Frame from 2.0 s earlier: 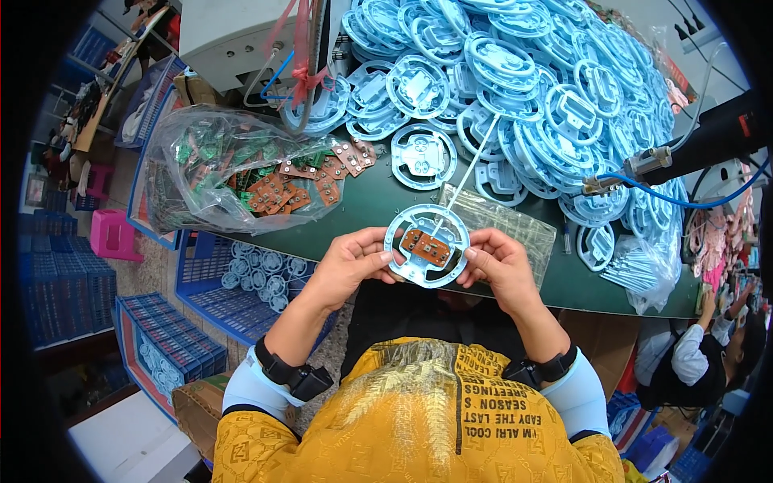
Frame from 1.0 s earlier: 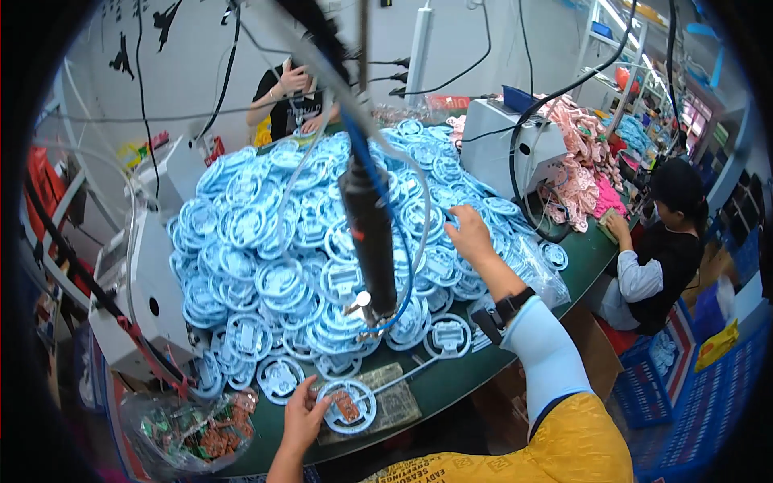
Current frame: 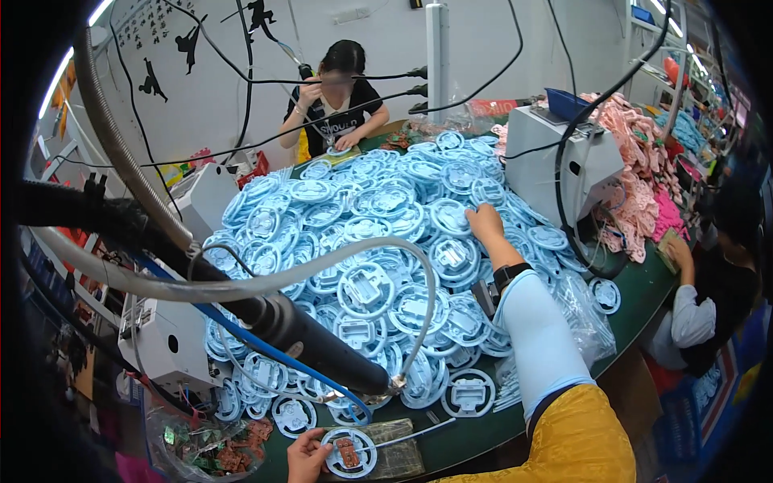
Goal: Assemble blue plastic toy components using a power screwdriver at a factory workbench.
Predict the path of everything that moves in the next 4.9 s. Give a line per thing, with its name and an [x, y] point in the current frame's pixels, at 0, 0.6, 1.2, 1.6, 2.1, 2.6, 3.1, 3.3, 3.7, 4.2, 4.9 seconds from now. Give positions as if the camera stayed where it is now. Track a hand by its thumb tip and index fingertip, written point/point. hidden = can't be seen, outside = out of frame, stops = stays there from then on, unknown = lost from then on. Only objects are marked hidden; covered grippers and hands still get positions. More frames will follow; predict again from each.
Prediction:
blue toy steering wheel cover half: [451, 217] [421, 314] [367, 453] [381, 445] [360, 455] [361, 456] [360, 456] [362, 457] [359, 453] [352, 451] [360, 450]
black power screwdriver with blue hose: [302, 338] [302, 338] [302, 338] [302, 338] [302, 338] [302, 338] [302, 338] [302, 338] [302, 338] [322, 359] [240, 405]
left hand: [330, 447]/[323, 433] [335, 446]/[332, 435] [348, 457]/[346, 435] [347, 453]/[348, 434] [339, 455]/[351, 443] [340, 456]/[351, 442] [342, 458]/[352, 444] [345, 457]/[353, 446] [343, 455]/[346, 447] [342, 468]/[338, 458] [373, 473]/[346, 439]
right hand: [468, 209]/[477, 213] [505, 218]/[496, 211] [371, 452]/[346, 434] [393, 473]/[371, 428] [384, 482]/[347, 438] outside/[348, 439] outside/[348, 441] [379, 482]/[348, 441] [390, 451]/[393, 419] [316, 364]/[313, 308] [242, 403]/[233, 363]

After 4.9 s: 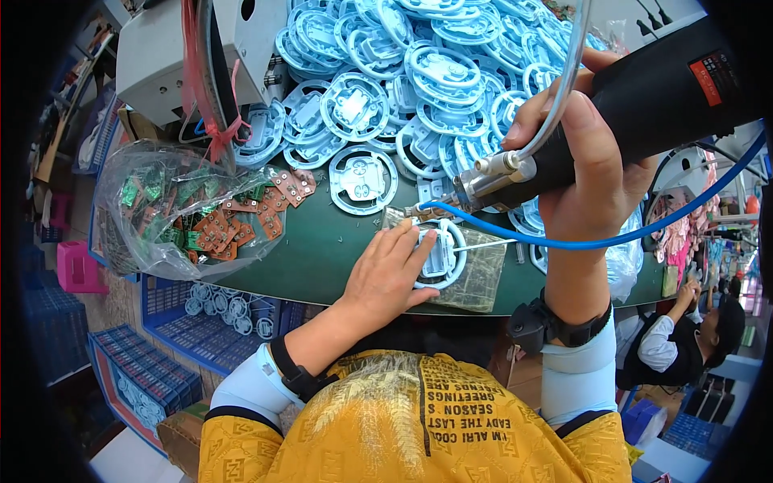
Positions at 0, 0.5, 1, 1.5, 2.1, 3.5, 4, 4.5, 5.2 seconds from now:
blue toy steering wheel half with circuit board and antenna: [437, 254] [439, 256] [439, 254] [438, 254] [435, 254] [418, 258] [422, 260] [429, 253] [428, 256]
blue toy steering wheel cover half: [437, 256] [439, 259] [438, 256] [438, 256] [434, 256] [418, 261] [422, 262] [428, 255] [428, 258]
black power screwdriver with blue hose: [622, 115] [595, 101] [664, 159] [635, 159] [667, 215] [628, 240] [631, 258] [636, 191] [578, 155]
left hand: [429, 293]/[433, 236] [429, 292]/[435, 236] [430, 287]/[440, 228] [430, 283]/[438, 226] [426, 281]/[436, 220] [423, 287]/[410, 219] [424, 288]/[413, 213] [421, 288]/[396, 207] [424, 292]/[398, 221]
right hand: [578, 108]/[577, 46] [505, 104]/[530, 58] [636, 136]/[639, 80] [585, 135]/[604, 98] [619, 191]/[643, 135] [551, 232]/[591, 150] [524, 258]/[573, 200] [551, 173]/[591, 98] [472, 152]/[519, 83]

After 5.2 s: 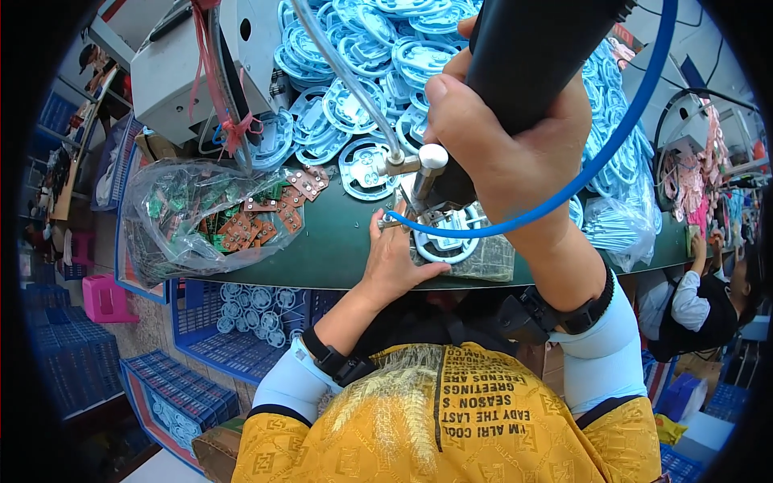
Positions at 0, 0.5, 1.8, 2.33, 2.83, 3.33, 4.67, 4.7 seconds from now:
blue toy steering wheel half with circuit board and antenna: [443, 234] [445, 233] [439, 222] [434, 233] [411, 241] [444, 255] [449, 315] [450, 318]
blue toy steering wheel cover half: [443, 237] [445, 235] [439, 225] [433, 236] [414, 238] [446, 251] [449, 317] [449, 320]
black power screwdriver with blue hose: [519, 72] [502, 74] [599, 105] [647, 86] [641, 77] stops
left hand: [444, 271]/[410, 205] [444, 270]/[428, 206] [463, 259]/[478, 234] [415, 261]/[431, 219] [390, 255]/[406, 241] [422, 270]/[422, 226] [450, 293]/[451, 279] [450, 295]/[451, 282]
right hand: [433, 94]/[459, 34] [426, 111]/[461, 51] [549, 115]/[575, 79] [606, 80]/[628, 53] [628, 132]/[645, 123] [462, 279]/[471, 266] [471, 295]/[460, 289] [472, 298]/[461, 291]

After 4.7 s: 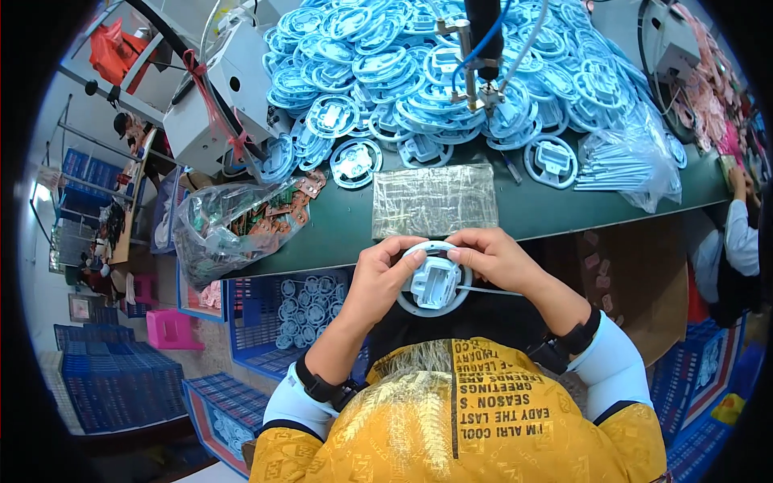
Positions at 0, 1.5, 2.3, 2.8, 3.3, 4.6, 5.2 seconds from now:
blue toy steering wheel half with circuit board and antenna: [432, 279] [443, 322] [419, 279] [339, 232] [335, 213] [425, 318] [394, 241]
blue toy steering wheel cover half: [432, 281] [443, 319] [419, 284] [345, 227] [340, 213] [425, 320] [395, 244]
left hand: [423, 253]/[429, 244] [443, 324]/[448, 311] [406, 293]/[413, 275] [350, 261]/[322, 199] [334, 223]/[333, 175] [422, 333]/[420, 315] [398, 278]/[397, 257]
right hand: [450, 255]/[444, 254] [450, 329]/[469, 318] [433, 301]/[439, 279] [350, 270]/[367, 250] [342, 250]/[350, 231] [427, 335]/[448, 318] [433, 258]/[421, 232]

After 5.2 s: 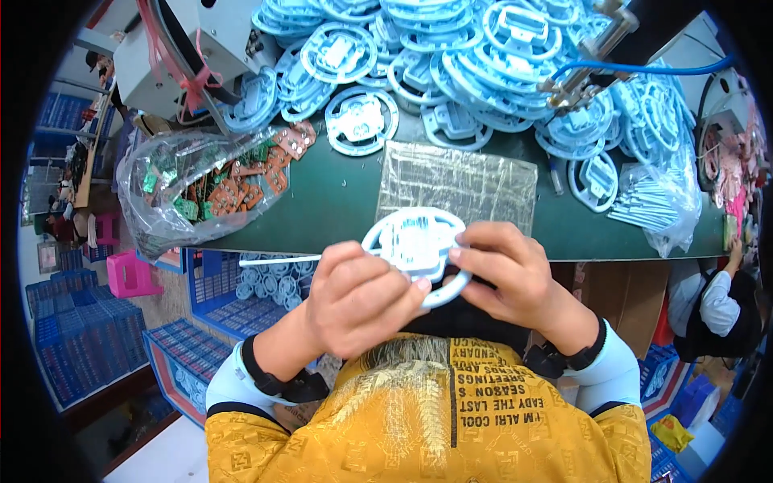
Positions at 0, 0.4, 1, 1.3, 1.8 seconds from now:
blue toy steering wheel half with circuit board and antenna: [415, 254] [416, 194] [426, 193] stops
blue toy steering wheel cover half: [415, 257] [416, 196] [426, 196] stops
left hand: [413, 301]/[423, 285] [414, 245]/[424, 228] [418, 242]/[430, 171] [416, 241]/[431, 168] [414, 232]/[429, 162]
right hand: [458, 279]/[456, 252] [454, 232]/[461, 193] [463, 259]/[448, 228] [461, 263]/[445, 234] [471, 237]/[457, 209]

